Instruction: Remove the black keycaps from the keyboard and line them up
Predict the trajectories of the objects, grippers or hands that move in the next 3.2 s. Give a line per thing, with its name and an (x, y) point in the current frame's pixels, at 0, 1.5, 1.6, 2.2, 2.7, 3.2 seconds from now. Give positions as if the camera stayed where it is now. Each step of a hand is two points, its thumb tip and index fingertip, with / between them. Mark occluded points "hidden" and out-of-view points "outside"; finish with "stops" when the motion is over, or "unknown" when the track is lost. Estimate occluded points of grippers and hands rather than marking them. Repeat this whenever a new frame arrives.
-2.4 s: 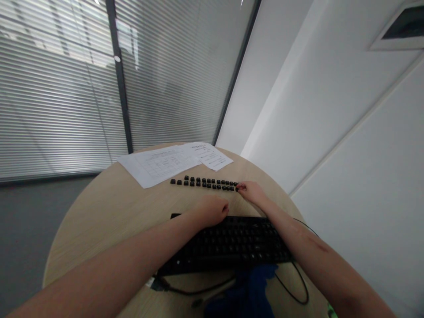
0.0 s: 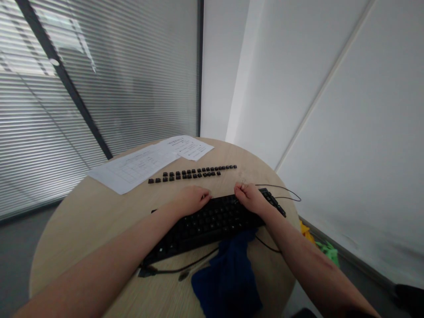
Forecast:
black keycap: hidden (230, 196) (226, 197) (222, 193) (222, 193) (232, 176)
left hand: (210, 197)/(205, 202) (213, 197)/(214, 194) (217, 199)/(216, 194) (217, 197)/(218, 196) (217, 197)/(218, 194) (214, 198)/(214, 199)
right hand: (234, 189)/(240, 197) (240, 182)/(239, 193) (236, 186)/(237, 197) (244, 182)/(240, 191) (225, 197)/(221, 191) (234, 177)/(234, 176)

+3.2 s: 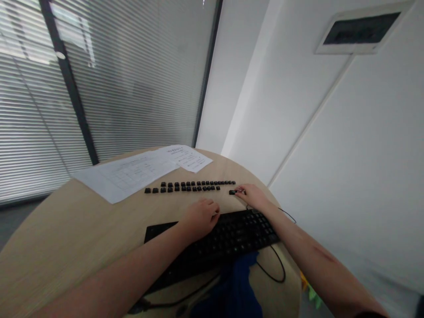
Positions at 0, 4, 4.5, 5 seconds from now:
wire keycap puller: hidden (266, 197) (274, 195) (271, 198)
right hand: (235, 194)/(235, 193) (272, 188)/(264, 194) (284, 190)/(275, 193) (274, 190)/(268, 196)

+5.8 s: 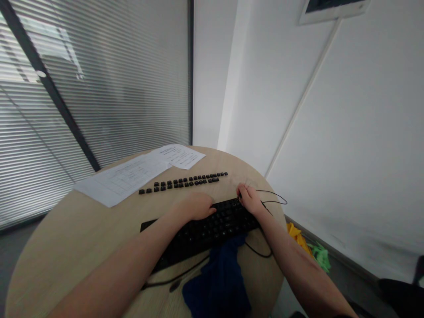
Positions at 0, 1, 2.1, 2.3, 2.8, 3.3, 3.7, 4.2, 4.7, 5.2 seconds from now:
wire keycap puller: (240, 196) hidden (240, 194) (235, 194) (231, 197) (232, 197) (243, 192) hidden hidden hidden
black keycap: hidden hidden (232, 198) (226, 195) (220, 196) (220, 198) (219, 194) (222, 196) (221, 197) (223, 179)
left hand: (216, 210)/(207, 210) (217, 207)/(210, 211) (220, 205)/(214, 207) (222, 202)/(222, 197) (219, 201)/(222, 199) (219, 202)/(219, 200) (217, 199)/(218, 197) (221, 200)/(218, 200) (220, 200)/(218, 199) (219, 207)/(214, 207)
right hand: (240, 185)/(238, 195) (232, 191)/(235, 201) (241, 184)/(238, 194) (236, 188)/(236, 195) (232, 193)/(231, 200) (234, 194)/(229, 198) (243, 191)/(237, 192) (225, 198)/(222, 198) (226, 199)/(223, 197) (225, 181)/(225, 181)

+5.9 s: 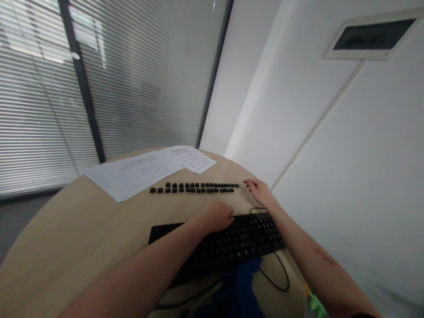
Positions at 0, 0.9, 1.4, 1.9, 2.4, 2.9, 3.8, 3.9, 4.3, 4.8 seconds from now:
wire keycap puller: hidden (262, 213) (260, 215) (269, 215) (257, 203) (251, 208) (252, 207) (255, 206) hidden hidden
black keycap: hidden hidden hidden (259, 217) (244, 203) (238, 207) stops
left hand: (233, 219)/(227, 219) (234, 221)/(226, 219) (234, 221)/(227, 219) (233, 221)/(227, 219) (239, 210)/(237, 205) (236, 211)/(237, 209) (232, 207)/(233, 206) (231, 205)/(232, 205) (233, 206)/(231, 205) (236, 208)/(234, 208)
right hand: (247, 181)/(243, 184) (257, 202)/(259, 211) (256, 208)/(259, 217) (270, 207)/(269, 216) (260, 195)/(257, 204) (255, 203)/(250, 211) (256, 203)/(250, 210) (259, 202)/(253, 209) (255, 203)/(247, 205) (241, 210)/(239, 205)

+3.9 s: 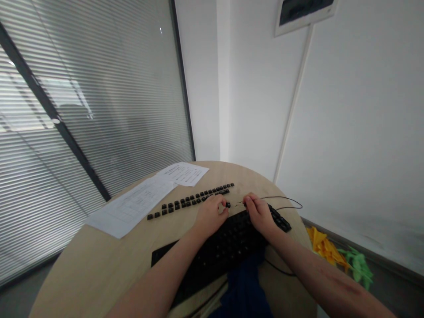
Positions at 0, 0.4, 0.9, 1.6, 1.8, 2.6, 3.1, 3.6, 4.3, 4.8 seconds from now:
wire keycap puller: (244, 202) hidden hidden hidden hidden hidden hidden (245, 183) (267, 201) (263, 202)
black keycap: (228, 205) (229, 203) (231, 205) (236, 206) (237, 201) (233, 191) stops
left hand: (224, 209)/(224, 208) (226, 208)/(224, 208) (229, 210)/(227, 211) (227, 217)/(226, 218) stops
right hand: (247, 197)/(244, 206) (244, 199)/(239, 204) (235, 210)/(232, 205) (238, 209)/(237, 206) (240, 204)/(238, 200) (235, 193)/(234, 191) (235, 190)/(234, 189) (243, 174)/(238, 180) (267, 192)/(262, 198) unknown

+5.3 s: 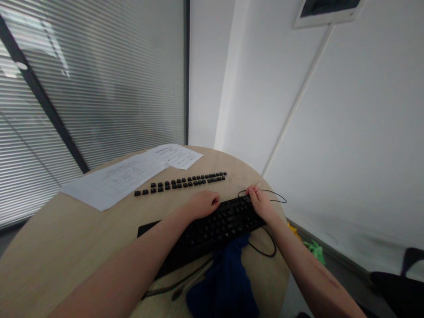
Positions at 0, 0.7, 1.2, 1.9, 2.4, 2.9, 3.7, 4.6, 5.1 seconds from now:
wire keycap puller: (249, 193) (253, 194) (242, 191) (231, 187) stops
black keycap: hidden hidden (231, 198) (220, 193) (220, 193) stops
left hand: (217, 204)/(215, 207) (217, 205)/(215, 207) (221, 199)/(219, 198) (221, 197)/(222, 195) (218, 197)/(221, 195) stops
right hand: (250, 189)/(247, 195) (255, 186)/(249, 192) (241, 184)/(240, 190) (234, 180)/(231, 186) stops

